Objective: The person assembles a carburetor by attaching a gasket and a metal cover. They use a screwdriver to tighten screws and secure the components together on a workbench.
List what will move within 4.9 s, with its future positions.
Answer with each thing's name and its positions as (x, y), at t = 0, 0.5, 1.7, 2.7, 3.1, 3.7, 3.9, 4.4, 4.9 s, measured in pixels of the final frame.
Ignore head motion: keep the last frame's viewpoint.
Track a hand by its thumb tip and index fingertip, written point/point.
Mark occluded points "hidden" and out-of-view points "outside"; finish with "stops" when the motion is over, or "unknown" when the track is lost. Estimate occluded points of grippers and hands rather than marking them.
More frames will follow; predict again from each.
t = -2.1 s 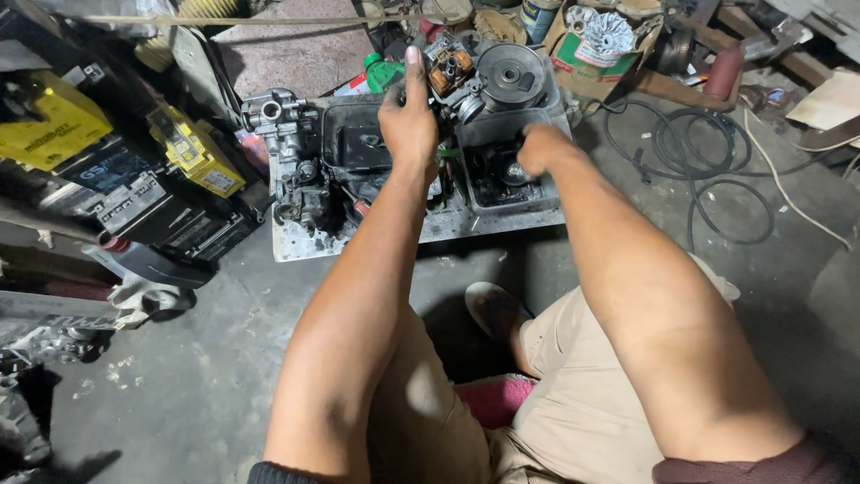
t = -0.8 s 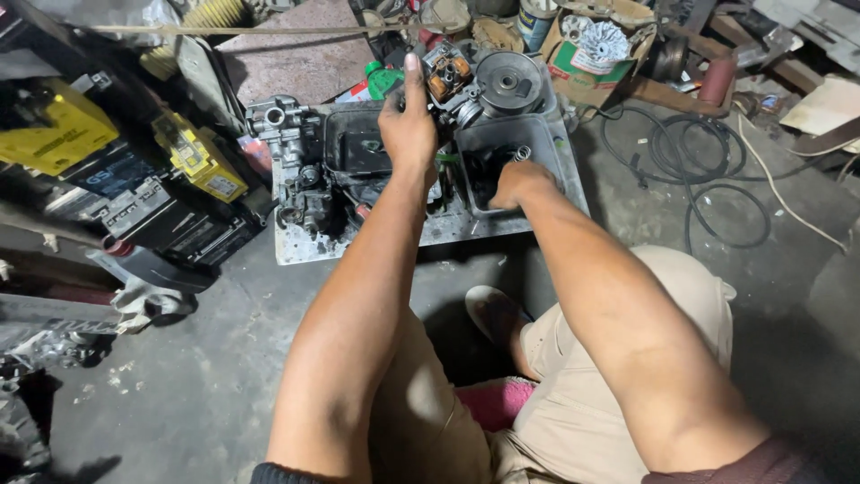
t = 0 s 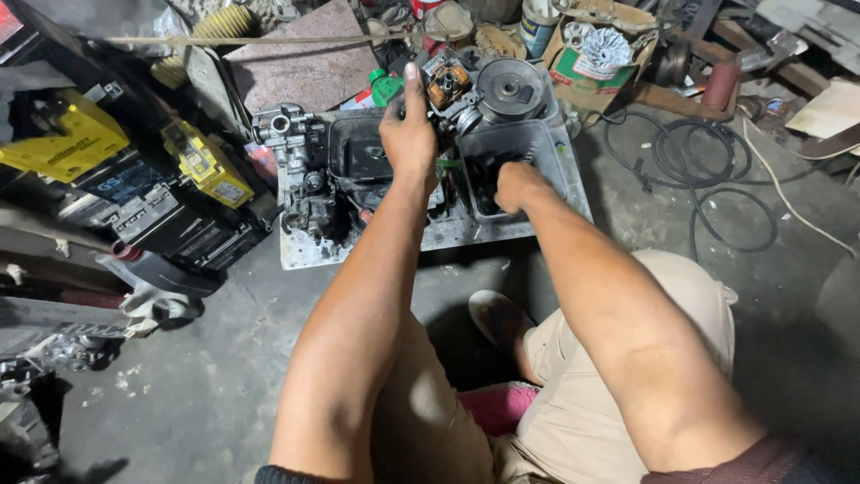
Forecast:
carburetor body with orange float: (445, 87) (442, 91) (312, 157) (315, 159) (317, 161) stops
left hand: (412, 74)/(423, 96) (409, 75)/(416, 98) (274, 144)/(286, 162) (301, 141)/(276, 159) (305, 143)/(270, 161) (302, 142)/(274, 160) (300, 142)/(258, 161) (297, 142)/(266, 161) (295, 141)/(269, 162)
right hand: (511, 201)/(511, 198) (499, 169)/(499, 171) (343, 140)/(326, 122) (329, 120)/(370, 146) (336, 128)/(377, 149) (342, 145)/(362, 149) (347, 153)/(347, 142) (337, 148)/(354, 149) (337, 153)/(338, 142)

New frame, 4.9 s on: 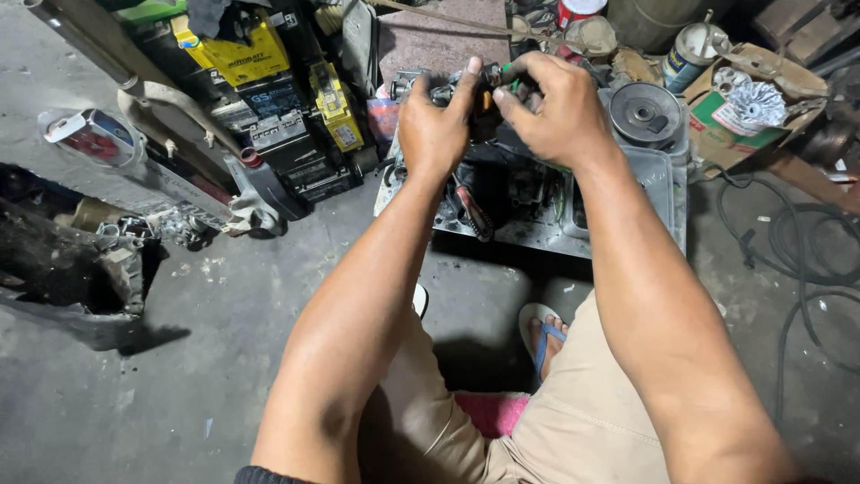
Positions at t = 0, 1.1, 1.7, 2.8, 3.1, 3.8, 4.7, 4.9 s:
carburetor body with orange float: (478, 100) (481, 97) (484, 95) (494, 87) (537, 87) (634, 107) (635, 101) (632, 98)
left hand: (477, 66)/(433, 85) (478, 62)/(437, 84) (479, 61)/(432, 83) (484, 58)/(441, 82) (525, 56)/(496, 88) (633, 76)/(597, 97) (629, 75)/(598, 98) (625, 72)/(595, 94)
right hand: (505, 91)/(510, 82) (508, 76)/(522, 86) (510, 75)/(517, 69) (523, 63)/(538, 65) (601, 64)/(612, 80) (675, 166)/(687, 162) (642, 203)/(671, 170) (633, 189)/(679, 148)

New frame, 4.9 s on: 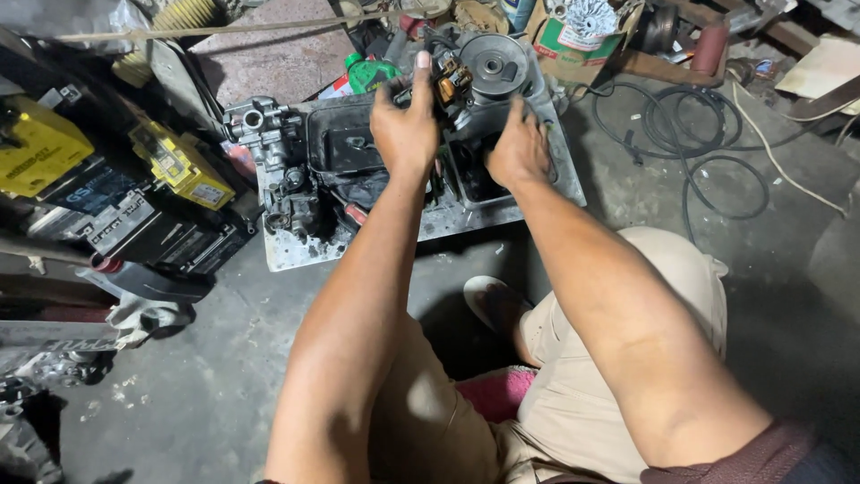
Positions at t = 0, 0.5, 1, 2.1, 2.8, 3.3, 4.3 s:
carburetor body with orange float: (447, 83) (440, 80) (388, 66) (242, 188) (234, 207) (252, 179) (261, 169)
silver metal carburetor cover: hidden hidden hidden (278, 153) (225, 184) (255, 142) (263, 141)
left hand: (425, 65)/(415, 89) (417, 63)/(405, 87) (353, 57)/(355, 86) (162, 187)/(203, 193) (156, 195)/(215, 188) (177, 168)/(225, 170) (206, 156)/(224, 167)
right hand: (500, 152)/(520, 99) (481, 114)/(484, 108) (444, 168)/(437, 159) (295, 201)/(286, 107) (259, 227)/(217, 143) (279, 180)/(263, 106) (262, 176)/(259, 109)

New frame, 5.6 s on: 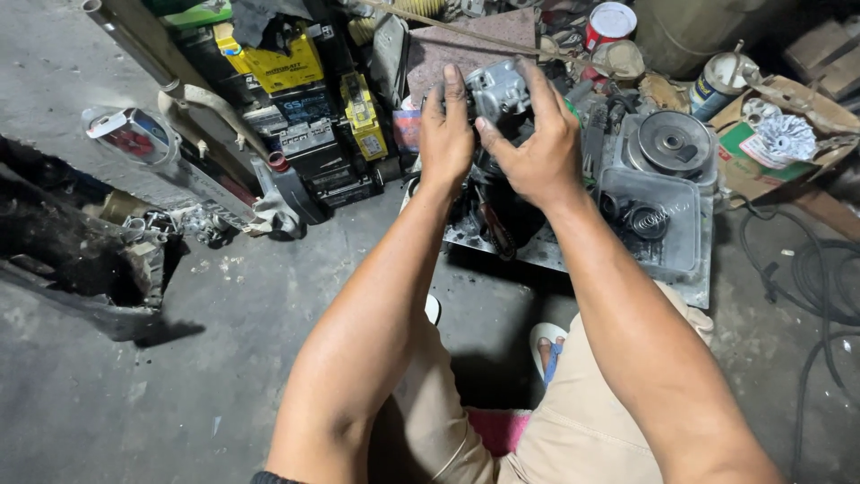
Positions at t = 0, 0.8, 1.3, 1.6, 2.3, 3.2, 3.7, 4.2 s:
carburetor body with orange float: (484, 118) (483, 95) (590, 91) (652, 110) (667, 100) (654, 93) stops
silver metal carburetor cover: (499, 90) (512, 79) (623, 79) (686, 104) (697, 94) (689, 86) (684, 83) (682, 84)
left hand: (454, 76)/(448, 88) (529, 100)/(481, 75) (636, 105)/(586, 62) (696, 131)/(647, 84) (712, 112)/(651, 73) (708, 110)/(647, 68) (703, 105)/(641, 64) (701, 107)/(637, 66)
right hand: (487, 124)/(522, 61) (515, 139)/(557, 37) (666, 103)/(657, 50) (729, 122)/(716, 85) (647, 204)/(648, 192) (626, 180)/(634, 169) (670, 181)/(685, 171) (697, 177)/(704, 170)

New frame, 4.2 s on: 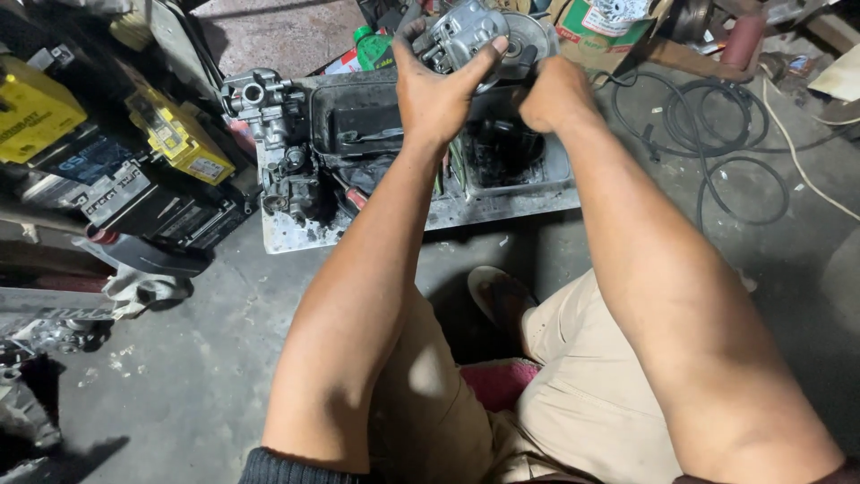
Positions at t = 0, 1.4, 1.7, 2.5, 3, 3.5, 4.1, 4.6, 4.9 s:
metal coil spring: (506, 148) (506, 148) (506, 148) (518, 154) (527, 158) (528, 168) stops
right hand: (535, 107)/(538, 95) (532, 148)/(540, 150) (527, 168)/(525, 159) (558, 127)/(568, 118) (557, 139)/(563, 135) (545, 122)/(545, 112) (540, 147)/(526, 131) (540, 137)/(544, 133) (550, 99)/(537, 77)

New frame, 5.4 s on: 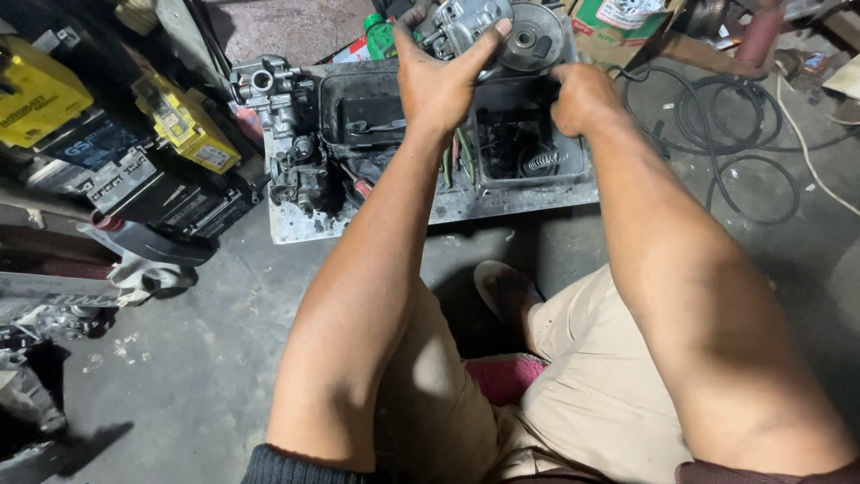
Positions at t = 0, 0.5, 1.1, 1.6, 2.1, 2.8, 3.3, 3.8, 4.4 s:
right hand: (576, 114)/(555, 76) (555, 119)/(552, 88) (506, 145)/(506, 145) (500, 151)/(506, 136) (519, 95)/(497, 80) (512, 91)/(505, 95) (521, 172)/(520, 167) (531, 107)/(530, 90) (488, 127)/(482, 103)

